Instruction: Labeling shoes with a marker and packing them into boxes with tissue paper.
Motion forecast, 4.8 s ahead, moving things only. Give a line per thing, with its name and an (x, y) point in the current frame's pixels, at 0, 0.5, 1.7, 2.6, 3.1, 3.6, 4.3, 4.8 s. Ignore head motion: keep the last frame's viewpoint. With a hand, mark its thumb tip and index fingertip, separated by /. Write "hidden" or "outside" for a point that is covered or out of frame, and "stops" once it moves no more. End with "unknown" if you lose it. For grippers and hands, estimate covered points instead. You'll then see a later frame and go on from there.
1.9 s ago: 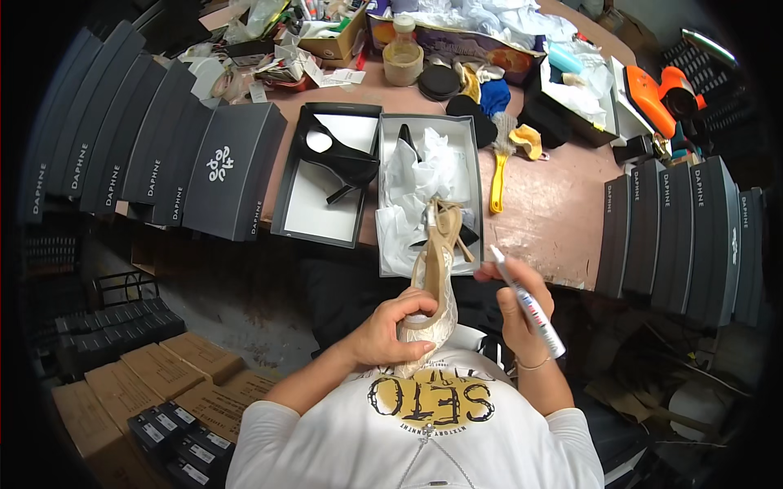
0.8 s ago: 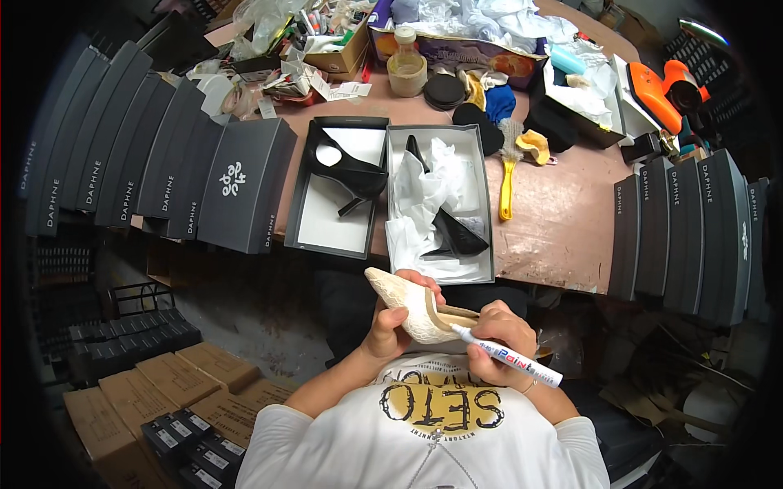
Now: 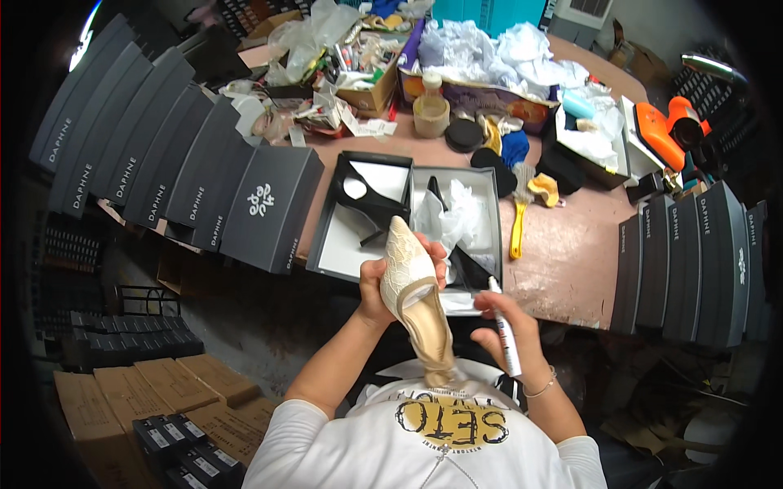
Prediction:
cream lace high-heeled shoe: (418, 303) (435, 304) (428, 276) (442, 290) stops
white paint marker: (505, 329) (489, 347) (498, 350) (511, 355) (504, 359) (507, 349) (505, 347) (525, 327)
left hand: (377, 259)/(426, 243) (440, 306)/(419, 267) (467, 334)/(447, 287) (457, 358)/(452, 320) (457, 358)/(451, 324) (454, 362)/(451, 327) (450, 365)/(450, 329) (435, 356)/(440, 300)
right hand: (471, 334)/(484, 295) (457, 344)/(468, 317) (458, 364)/(481, 320) (463, 346)/(477, 340) (458, 346)/(471, 340) (463, 339)/(476, 334) (460, 338)/(471, 336) (493, 319)/(495, 313)

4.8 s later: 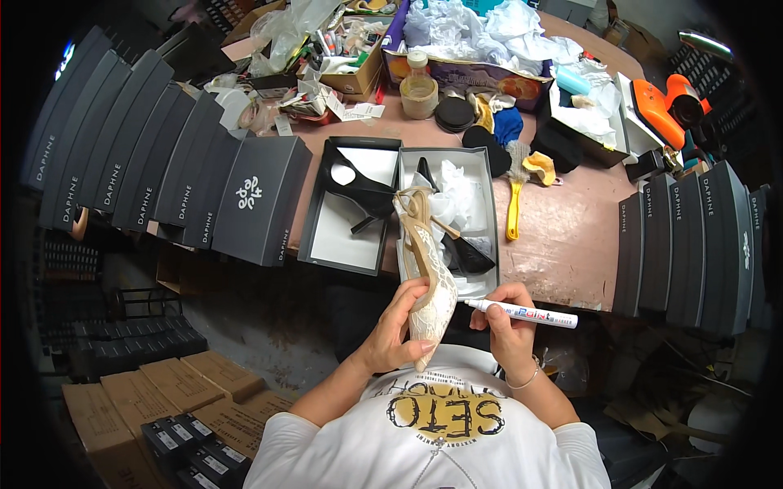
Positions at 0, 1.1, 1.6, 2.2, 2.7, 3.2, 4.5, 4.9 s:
cream lace high-heeled shoe: (431, 276) (427, 263) (433, 264) (438, 264) (447, 266) (440, 291) (443, 276) (437, 274)
white paint marker: (524, 313) (508, 319) (529, 303) (512, 290) (529, 253) (536, 263) (540, 289) (530, 287)
left hand: (429, 345)/(433, 287) (437, 350)/(441, 299) (435, 343)/(434, 292) (431, 352)/(434, 310) (419, 321)/(438, 305) (396, 304)/(434, 300) (337, 259)/(389, 258) (328, 259)/(376, 258)
right hand: (489, 306)/(492, 299) (456, 311)/(466, 305) (495, 285)/(493, 258) (467, 274)/(484, 244) (506, 246)/(513, 207) (509, 250)/(495, 228) (520, 269)/(501, 270) (497, 275)/(493, 268)

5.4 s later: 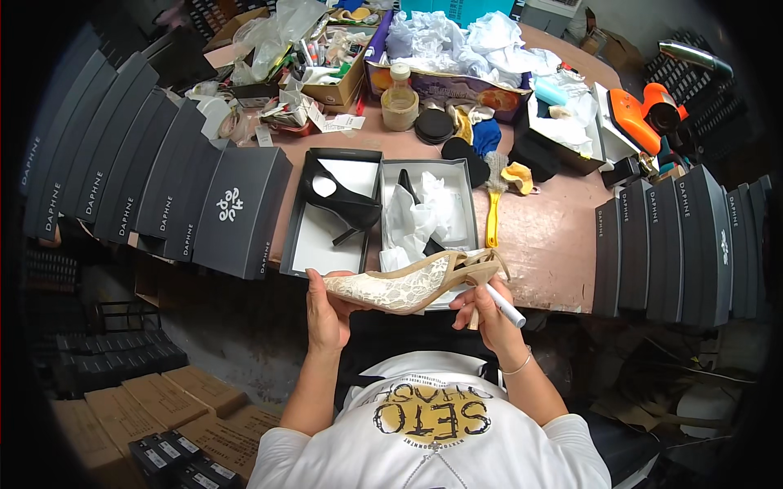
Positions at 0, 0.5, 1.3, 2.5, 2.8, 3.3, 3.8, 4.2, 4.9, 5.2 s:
cream lace high-heeled shoe: (414, 285) (415, 284) (386, 295) (392, 275) (388, 284) (396, 280) (461, 286) (457, 286) (423, 307) (422, 309)
white paint marker: (502, 303) (501, 308) (419, 365) (460, 312) (456, 320) (469, 300) (487, 299) (488, 288) (519, 336) (481, 357)
left hand: (303, 271)/(350, 275) (305, 269)/(349, 266) (382, 289)/(404, 266) (391, 278)/(372, 238) (382, 276)/(397, 260) (360, 261)/(402, 251) (403, 292)/(399, 249) (410, 291)/(421, 268) (401, 307)/(430, 304) (402, 315)/(425, 305)
right hand: (476, 286)/(466, 274) (471, 294)/(465, 278) (409, 359)/(393, 353) (418, 319)/(441, 268) (417, 322)/(433, 280) (424, 301)/(448, 251) (476, 246)/(454, 244) (463, 255)/(440, 246) (493, 326)/(476, 302) (437, 340)/(450, 327)

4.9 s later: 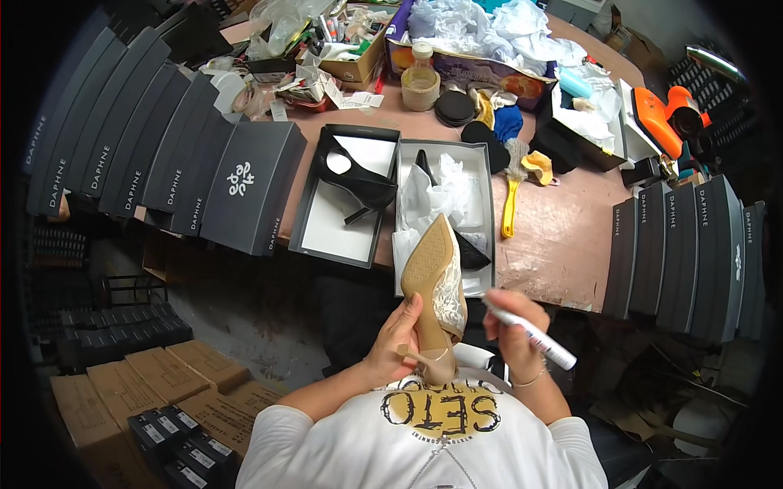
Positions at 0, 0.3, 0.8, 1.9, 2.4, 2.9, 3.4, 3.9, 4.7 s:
white paint marker: (531, 333) (490, 350) (486, 349) (481, 351) (498, 341) (493, 330) (490, 333) stops
right hand: (506, 320)/(490, 293) (446, 330)/(461, 317) (444, 328)/(456, 319) (443, 329)/(455, 318) (453, 322)/(466, 312) (445, 320)/(456, 313) (444, 322)/(454, 315) (444, 321)/(455, 313) (447, 317)/(457, 309)

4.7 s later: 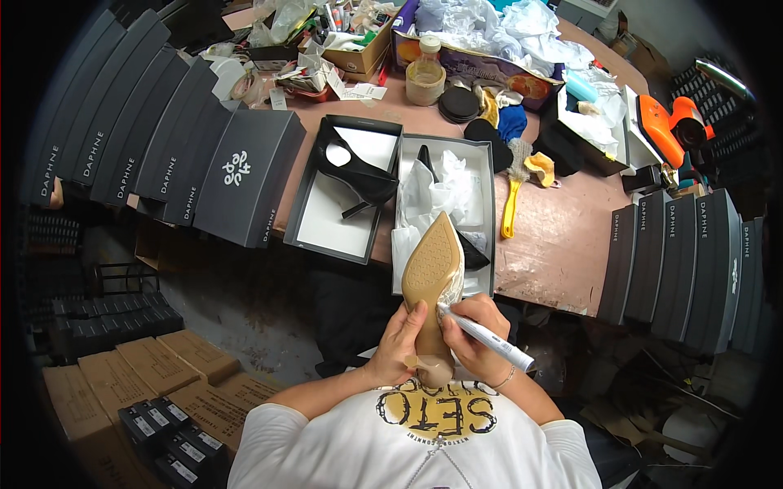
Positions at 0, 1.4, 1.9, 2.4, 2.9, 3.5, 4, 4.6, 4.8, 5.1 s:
white paint marker: (488, 339) (506, 319) (506, 318) (505, 316) (502, 316) (502, 313) (490, 328) (486, 331) (488, 327) (521, 311)
right hand: (445, 318)/(456, 310) (464, 300)/(472, 295) (460, 300)/(470, 294) (459, 299)/(467, 294) (457, 301)/(465, 296) (456, 302)/(464, 298) (443, 320)/(454, 312) (438, 319)/(448, 312) (440, 318)/(450, 312) (477, 312)/(484, 303)

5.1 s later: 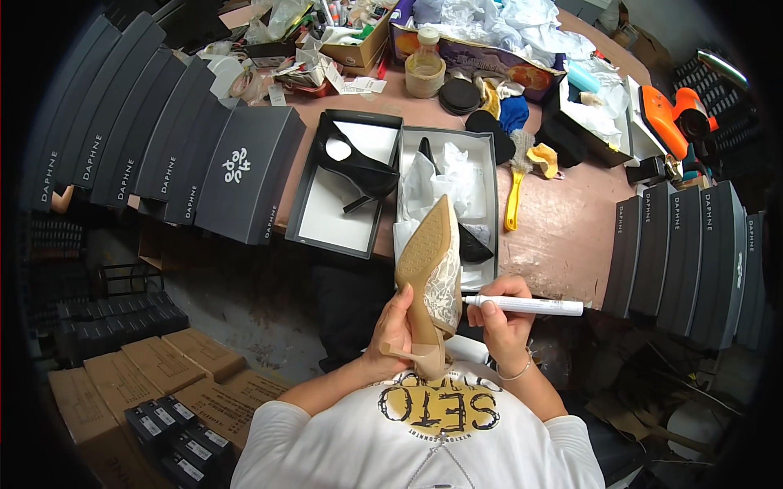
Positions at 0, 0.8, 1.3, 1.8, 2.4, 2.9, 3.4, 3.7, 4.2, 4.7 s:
cream lace high-heeled shoe: (431, 285) (431, 285) (430, 287) (429, 280) (428, 281) (418, 269) (367, 243) (376, 234) (423, 206) (417, 204)
white paint marker: (525, 304) (491, 336) (515, 312) (511, 303) (507, 308) (548, 267) (561, 252) (556, 207) (549, 206) (549, 206)
blue cloth: (513, 112) (513, 112) (513, 112) (513, 112) (513, 112) (513, 112) (513, 112) (513, 112) (511, 111) (565, 53)
left hand: (406, 283)/(438, 281) (409, 291)/(433, 286) (408, 285)/(437, 285) (410, 292)/(431, 278) (413, 296)/(431, 279) (387, 254)/(419, 248) (349, 246)/(403, 231) (341, 239)/(394, 222) (390, 209)/(418, 203) (384, 194)/(409, 184)
right hand: (479, 306)/(486, 296) (442, 330)/(454, 324) (464, 310)/(473, 304) (462, 290)/(473, 283) (456, 294)/(467, 286) (510, 260)/(513, 250) (519, 249)/(517, 251) (535, 223)/(544, 234) (519, 118)/(520, 114) (593, 63)/(592, 66)

